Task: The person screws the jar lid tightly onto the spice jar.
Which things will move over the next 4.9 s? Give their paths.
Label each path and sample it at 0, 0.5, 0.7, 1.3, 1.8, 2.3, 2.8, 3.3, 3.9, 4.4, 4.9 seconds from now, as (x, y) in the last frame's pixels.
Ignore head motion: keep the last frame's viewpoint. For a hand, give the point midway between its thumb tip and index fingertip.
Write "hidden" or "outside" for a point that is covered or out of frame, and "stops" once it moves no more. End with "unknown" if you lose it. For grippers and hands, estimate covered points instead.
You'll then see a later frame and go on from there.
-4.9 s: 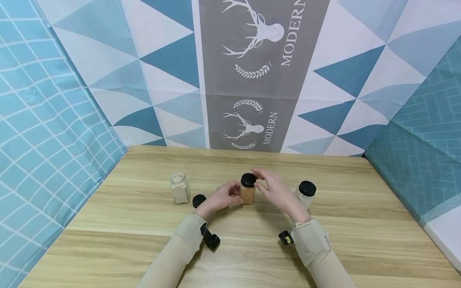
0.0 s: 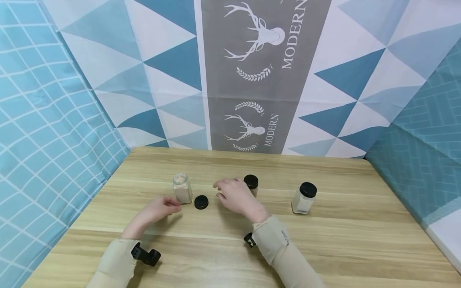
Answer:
black jar lid: (201, 202) (201, 202) (201, 202) (200, 202) (200, 203) (201, 191) (196, 179) (184, 175) (179, 178) stops
left hand: (174, 210) (170, 193) stops
right hand: (211, 192) (200, 202) (196, 201) (194, 204) (194, 204) (196, 191) (190, 178) (178, 175) (172, 177) stops

